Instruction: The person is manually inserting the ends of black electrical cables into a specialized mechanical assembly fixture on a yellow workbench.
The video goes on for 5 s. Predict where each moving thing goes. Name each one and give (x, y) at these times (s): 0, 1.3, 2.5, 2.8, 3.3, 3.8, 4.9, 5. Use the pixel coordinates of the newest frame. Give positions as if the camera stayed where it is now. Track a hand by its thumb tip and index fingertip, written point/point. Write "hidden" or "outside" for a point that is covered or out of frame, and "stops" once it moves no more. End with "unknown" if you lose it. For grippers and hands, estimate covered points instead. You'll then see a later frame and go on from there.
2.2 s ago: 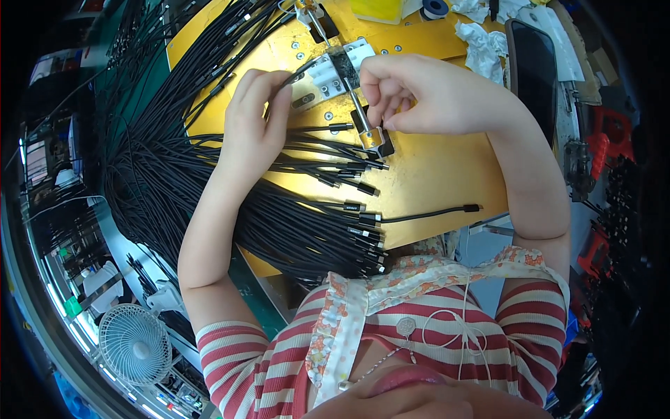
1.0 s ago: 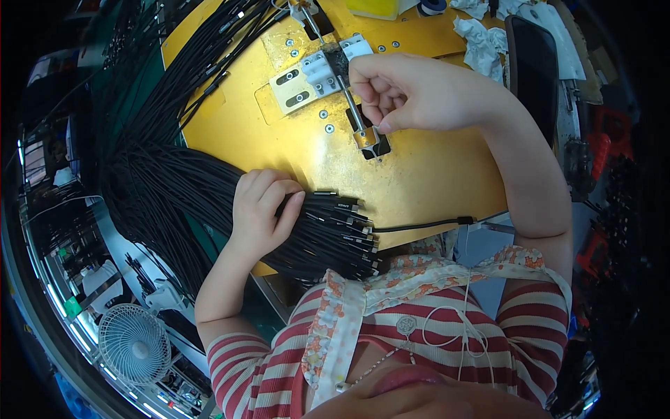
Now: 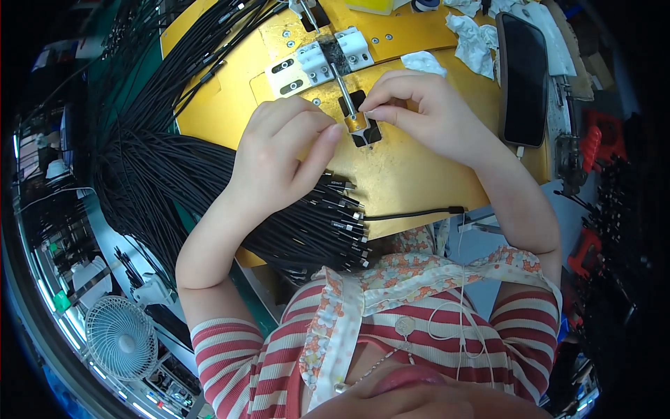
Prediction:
small white strip: hidden (350, 154) (355, 160) (359, 162) (368, 153) (378, 138) hidden hidden
left hand: (336, 135)/(328, 132) (349, 163)/(340, 166) (349, 162)/(342, 169) (352, 163)/(350, 166) (342, 169)/(362, 158) (353, 162)/(344, 125) (358, 146)/(350, 120) (357, 146)/(349, 121)
right hand: (372, 117)/(362, 110) (366, 162)/(384, 157) (366, 169)/(384, 154) (364, 176)/(381, 169) (375, 176)/(378, 156) (387, 148)/(391, 143) (372, 106)/(374, 88) (367, 107)/(369, 92)

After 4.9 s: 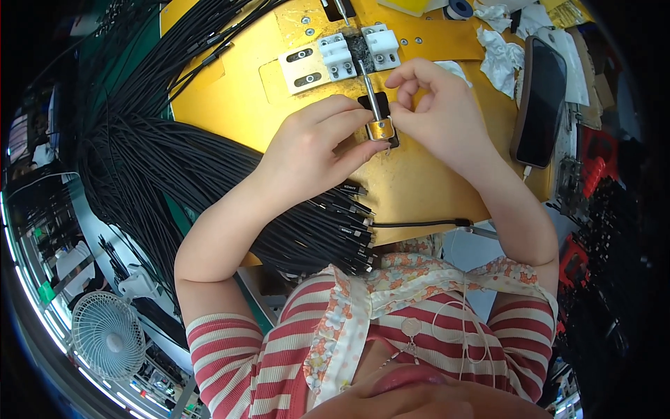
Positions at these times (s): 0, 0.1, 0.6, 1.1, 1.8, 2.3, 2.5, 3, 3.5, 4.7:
crumpled white tissue: (454, 71) (454, 71) (454, 71) (461, 94) (428, 80) (379, 78) (381, 35) (424, 31) (464, 31) (464, 31)
black USB cable: hidden hidden hidden hidden (339, 59) (331, 38) (326, 35) (349, 51) (346, 74) (356, 53)
left hand: (374, 148)/(369, 120) (373, 148)/(368, 120) (377, 142)/(375, 120) (210, 77)/(202, 64) (334, 81)/(342, 53) (311, 52)/(312, 41) (308, 51)/(309, 40) (335, 65)/(330, 48) (338, 89)/(336, 70) (302, 82)/(341, 54)
right hand: (393, 108)/(397, 90) (387, 108)/(390, 92) (411, 173)/(397, 125) (453, 100)/(436, 82) (430, 85)/(434, 72) (380, 75)/(362, 66) (393, 32)/(373, 16) (442, 43)/(426, 21) (385, 74)/(378, 65) (382, 58)/(388, 54)

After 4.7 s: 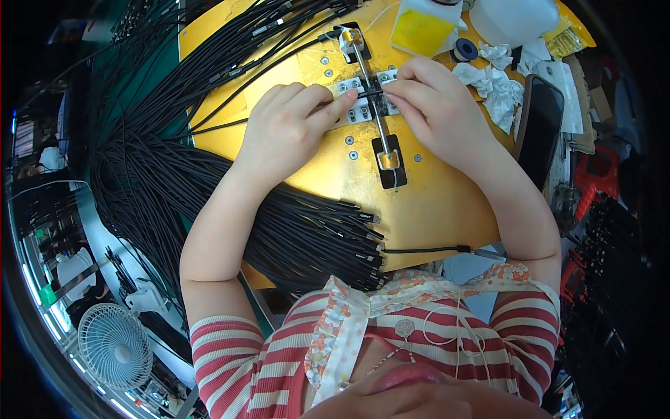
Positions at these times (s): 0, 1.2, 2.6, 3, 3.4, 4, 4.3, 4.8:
small bunch of black USB cables: hidden (233, 79) (347, 168) (350, 138) (349, 137) (353, 137) (348, 127) (333, 127)
left hand: (317, 119)/(355, 95) (222, 104)/(215, 85) (357, 145)/(359, 120) (316, 130)/(355, 95) (322, 125)/(353, 97) (317, 137)/(353, 97) (316, 127)/(341, 96) (303, 133)/(346, 98)
right hand: (392, 101)/(397, 97) (408, 188)/(423, 183) (394, 135)/(385, 126) (391, 93)/(391, 91) (392, 99)/(392, 94) (407, 145)/(406, 139) (396, 121)/(392, 113) (392, 92)/(391, 87)

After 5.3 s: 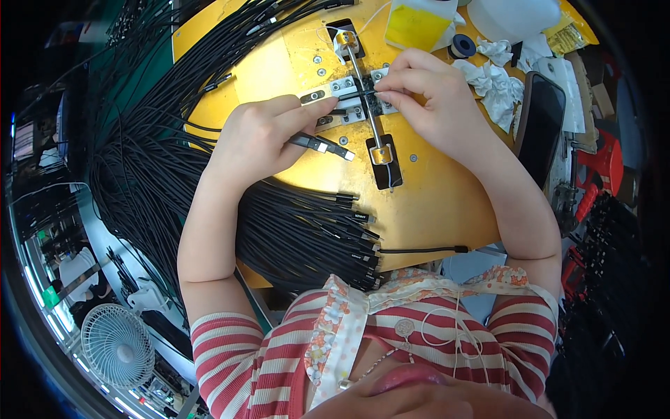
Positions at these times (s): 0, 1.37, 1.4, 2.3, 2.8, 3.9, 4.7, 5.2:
small bunch of black USB cables: (327, 128) (339, 175) (337, 178) (335, 185) (339, 182) (339, 180) (327, 132) (334, 120)
left hand: (295, 131)/(335, 101) (328, 159)/(337, 138) (327, 161)/(337, 145) (344, 172)/(341, 150) (346, 164)/(327, 156) (344, 191)/(359, 171) (333, 125)/(355, 102) (306, 131)/(348, 95)
right hand: (383, 95)/(383, 90) (400, 156)/(394, 147) (401, 160)/(394, 150) (380, 160)/(379, 151) (361, 173)/(372, 152) (382, 192)/(371, 180) (390, 112)/(388, 105) (389, 97)/(390, 94)

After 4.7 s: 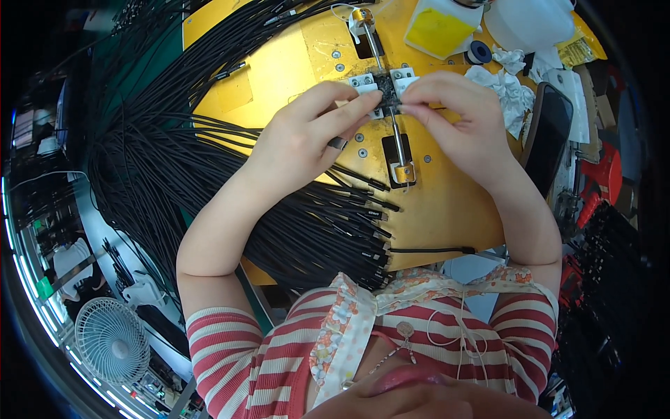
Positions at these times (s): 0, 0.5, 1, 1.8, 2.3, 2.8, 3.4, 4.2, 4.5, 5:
small bunch of black USB cables: (345, 128) (352, 116) (355, 129) (365, 146) (379, 92) (379, 92) (376, 93) hidden hidden hidden
black USB cable: hidden hidden hidden hidden hidden hidden hidden (221, 70) (379, 122) (379, 101)
left hand: (351, 121)/(376, 100) (320, 126)/(366, 92) (335, 133)/(367, 95) (343, 158)/(347, 139) (333, 116)/(367, 88) (327, 120)/(365, 94) (333, 119)/(365, 93) (214, 73)/(216, 64) (352, 138)/(359, 117) (341, 120)/(365, 97)
right hand: (410, 112)/(408, 105) (408, 97)/(408, 94) (394, 150)/(386, 143) (388, 154)/(383, 142) (406, 94)/(405, 87) (407, 100)/(410, 95) (410, 115)/(405, 98) (415, 107)/(412, 97) (406, 131)/(403, 111) (405, 107)/(401, 96)

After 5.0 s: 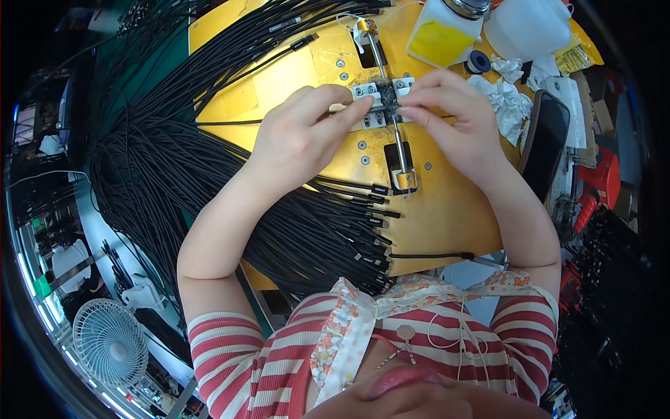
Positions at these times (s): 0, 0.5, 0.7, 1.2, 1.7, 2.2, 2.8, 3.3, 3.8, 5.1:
black USB cable: (296, 45) (296, 45) (296, 45) (296, 45) (296, 45) (362, 109) (377, 118) (384, 101) (384, 101) hidden
left hand: (344, 127)/(368, 105) (335, 128)/(368, 106) (332, 127)/(368, 106) (340, 125)/(366, 105) (321, 162)/(342, 142) (333, 119)/(328, 110) (355, 130)/(361, 112) (342, 128)/(368, 103) (335, 124)/(369, 104) (221, 83)/(211, 78)
right hand: (407, 114)/(402, 104) (411, 111)/(409, 100) (417, 117)/(410, 100) (414, 125)/(410, 110) (417, 121)/(415, 110) (411, 127)/(410, 102) (404, 125)/(402, 113) (409, 103)/(412, 98) (413, 108)/(413, 100) unknown

